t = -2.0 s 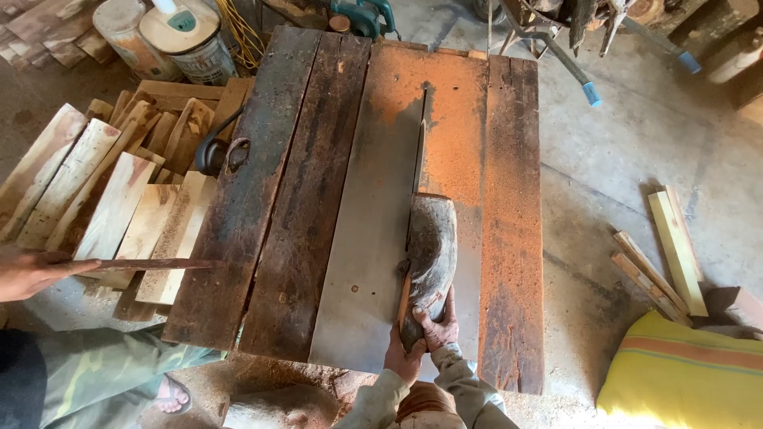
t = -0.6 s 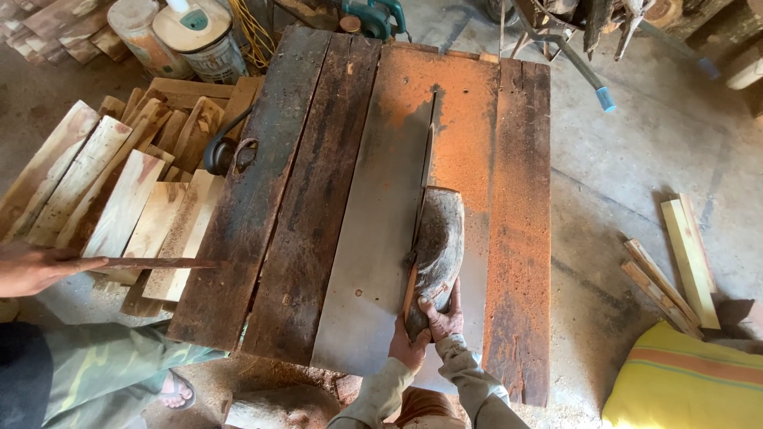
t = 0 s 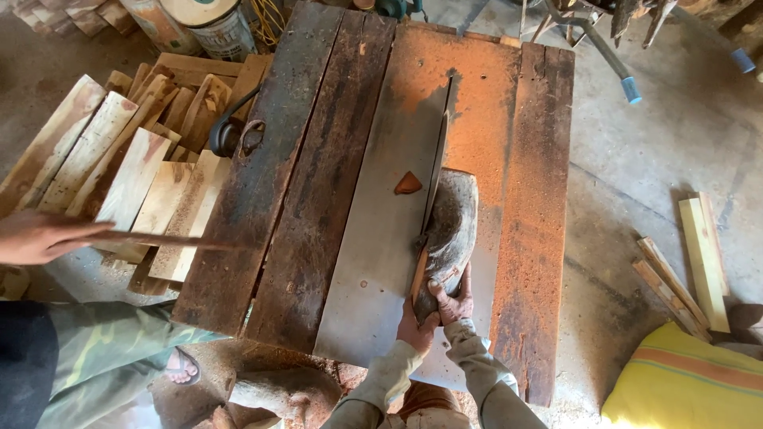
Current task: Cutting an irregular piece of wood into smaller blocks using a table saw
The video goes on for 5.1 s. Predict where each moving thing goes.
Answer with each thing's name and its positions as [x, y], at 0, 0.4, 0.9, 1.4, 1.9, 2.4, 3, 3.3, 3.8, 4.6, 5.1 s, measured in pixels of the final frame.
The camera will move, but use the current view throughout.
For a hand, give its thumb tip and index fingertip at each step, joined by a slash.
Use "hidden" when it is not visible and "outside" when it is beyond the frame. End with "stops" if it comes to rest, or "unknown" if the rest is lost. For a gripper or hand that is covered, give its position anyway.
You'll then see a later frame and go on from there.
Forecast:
large bark-covered wood piece: [449, 236] [449, 231] [452, 217] [451, 228] [444, 343] [418, 350] [411, 327] [420, 321] [427, 311] [432, 301] [430, 301]
left hand: [436, 314]/[413, 291] [437, 308]/[416, 285] [442, 289]/[415, 275] [442, 304]/[418, 289] outside/[377, 389] [353, 354]/[343, 338] [350, 308]/[332, 294] [359, 319]/[343, 302] [367, 325]/[366, 290] [404, 329]/[408, 320] [385, 315]/[385, 295]
right hand: [434, 283]/[468, 262] [435, 277]/[467, 255] [433, 258]/[473, 239] [435, 270]/[471, 253] [401, 397]/[445, 368] [501, 379]/[506, 372] [489, 333]/[490, 341] [495, 329]/[506, 324] [447, 363]/[484, 308] [446, 353]/[483, 298] [447, 353]/[482, 299]

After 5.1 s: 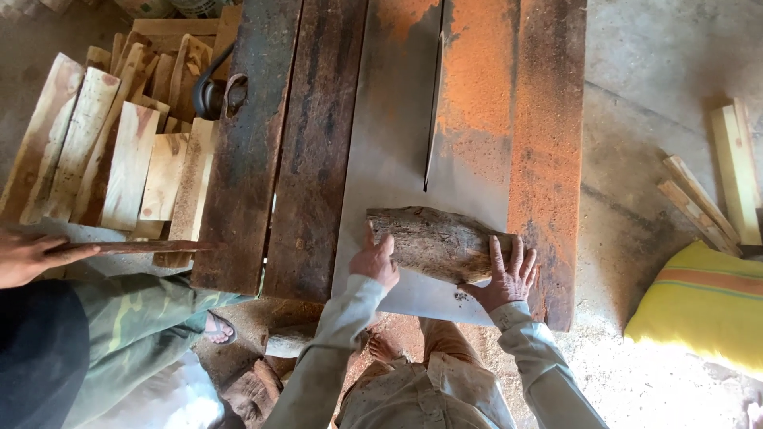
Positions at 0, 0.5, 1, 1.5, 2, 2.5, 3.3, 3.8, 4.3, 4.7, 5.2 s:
large bark-covered wood piece: [439, 243] [442, 244] [443, 244] [441, 243] [440, 240] [445, 242] [442, 228] [444, 216] [443, 216] [441, 211] [439, 210]
left hand: [394, 261]/[392, 242] [394, 270]/[394, 252] [392, 264]/[391, 239] [426, 247]/[392, 240] [423, 247]/[393, 240] [425, 248]/[394, 239] [388, 248]/[376, 212] [384, 236]/[376, 200] stops
right hand: [461, 291]/[492, 235] [460, 292]/[494, 234] [460, 291]/[494, 233] [461, 292]/[493, 234] [472, 281]/[526, 243] [474, 270]/[522, 242] [481, 253]/[515, 225] [481, 240]/[513, 211] [476, 244]/[509, 214] [479, 237]/[511, 207] [453, 257]/[487, 197]

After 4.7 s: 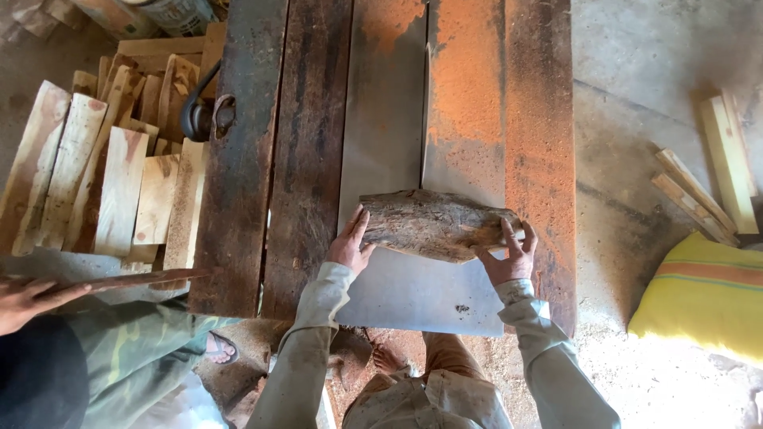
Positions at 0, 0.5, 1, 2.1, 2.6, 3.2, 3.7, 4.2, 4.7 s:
large bark-covered wood piece: [434, 225] [432, 225] [433, 221] [433, 206] [434, 196] [436, 181] [437, 166] [453, 127] [476, 183]
small bark-covered wood block: hidden hidden hidden hidden hidden hidden hidden [397, 144] [364, 222]
left hand: [373, 248]/[369, 213] [378, 250]/[369, 213] [379, 246]/[371, 210] [386, 234]/[378, 202] [387, 224]/[380, 192] [389, 210]/[382, 177] [390, 195]/[382, 161] [387, 178]/[385, 131] [353, 255]/[349, 203]
right hand: [474, 250]/[503, 219] [449, 271]/[479, 210] [452, 267]/[471, 208] [451, 251]/[461, 199] [452, 240]/[463, 188] [454, 225]/[463, 172] [453, 211]/[463, 155] [466, 168]/[463, 101] [478, 232]/[510, 174]

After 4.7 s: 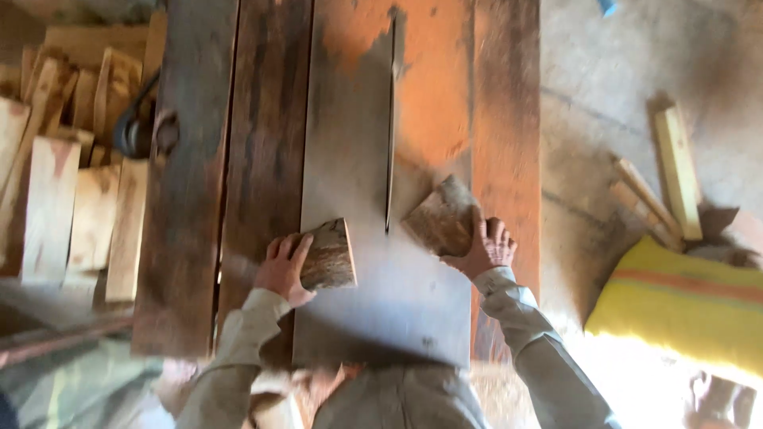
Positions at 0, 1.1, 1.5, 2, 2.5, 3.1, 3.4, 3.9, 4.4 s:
large bark-covered wood piece: [442, 218] [257, 394] [235, 309] [250, 318] stops
small bark-covered wood block: [327, 255] [342, 323] [342, 323] [358, 334] [428, 301] [434, 303] [443, 299] [432, 293] [430, 286]
left hand: [315, 292]/[310, 236] [286, 401]/[287, 387] [220, 330]/[201, 311] [348, 340]/[320, 311] [470, 390]/[467, 382] [445, 363]/[436, 343] [445, 353]/[433, 330] [453, 313]/[447, 308] [447, 313]/[431, 303]
right hand: [445, 265]/[476, 207] outside/[309, 413] [335, 382]/[379, 339] [388, 348]/[404, 322] [422, 354]/[441, 278] [444, 337]/[448, 282] [452, 332]/[453, 277] [444, 330]/[443, 271] [452, 334]/[449, 251]

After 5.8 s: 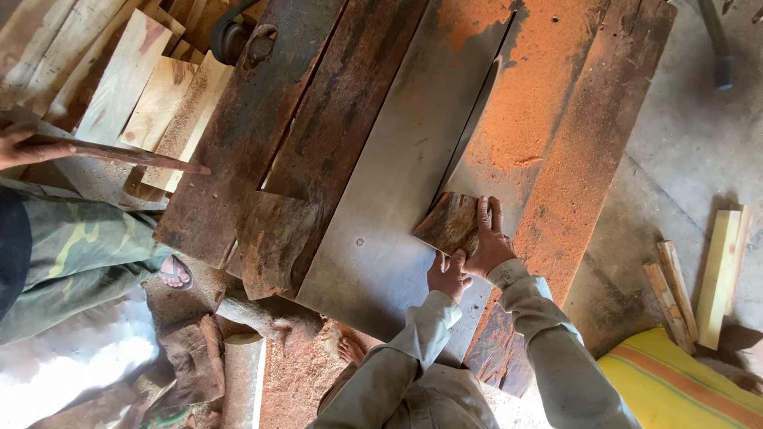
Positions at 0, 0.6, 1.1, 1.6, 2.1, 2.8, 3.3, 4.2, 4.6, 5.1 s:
small bark-covered wood block: [451, 223] [451, 212] [455, 204] [458, 195] [461, 182] [426, 311] [413, 312] [453, 303] [462, 285] [456, 241]
left hand: [461, 248]/[438, 252] [463, 237]/[445, 247] [465, 230]/[449, 238] [469, 219]/[452, 228] [474, 202]/[457, 215] [423, 362]/[417, 342] [392, 332]/[371, 298] [417, 343]/[409, 306] [447, 318]/[434, 298] [457, 271]/[439, 267]
right hand: [462, 258]/[480, 196] [464, 243]/[484, 182] [466, 235]/[487, 176] [472, 227]/[492, 165] [473, 212]/[495, 154] [409, 356]/[457, 302] [406, 353]/[450, 318] [460, 320]/[501, 297] [439, 317]/[505, 278] [450, 283]/[492, 229]

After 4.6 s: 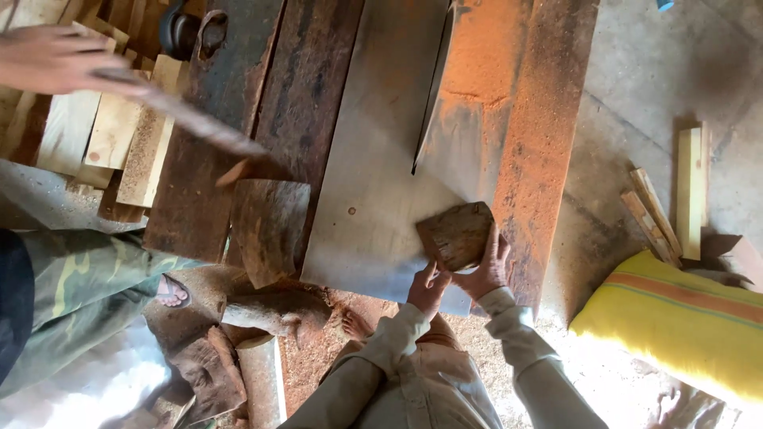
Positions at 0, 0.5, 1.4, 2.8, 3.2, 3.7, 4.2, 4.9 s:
small bark-covered wood block: [458, 236] [445, 196] [442, 169] [447, 150] [451, 146] [453, 246] [439, 216] [438, 210]
left hand: [450, 270]/[434, 257] [451, 223]/[433, 226] [443, 199]/[432, 203] [445, 177]/[432, 182] [455, 179]/[443, 188] [455, 285]/[426, 262] [445, 259]/[419, 251] [437, 243]/[415, 239]
right hand: [442, 269]/[498, 219] [447, 237]/[477, 175] [444, 202]/[474, 145] [442, 180]/[480, 129] [455, 187]/[482, 132] [451, 298]/[478, 232] [446, 235]/[473, 211] [448, 204]/[473, 194]

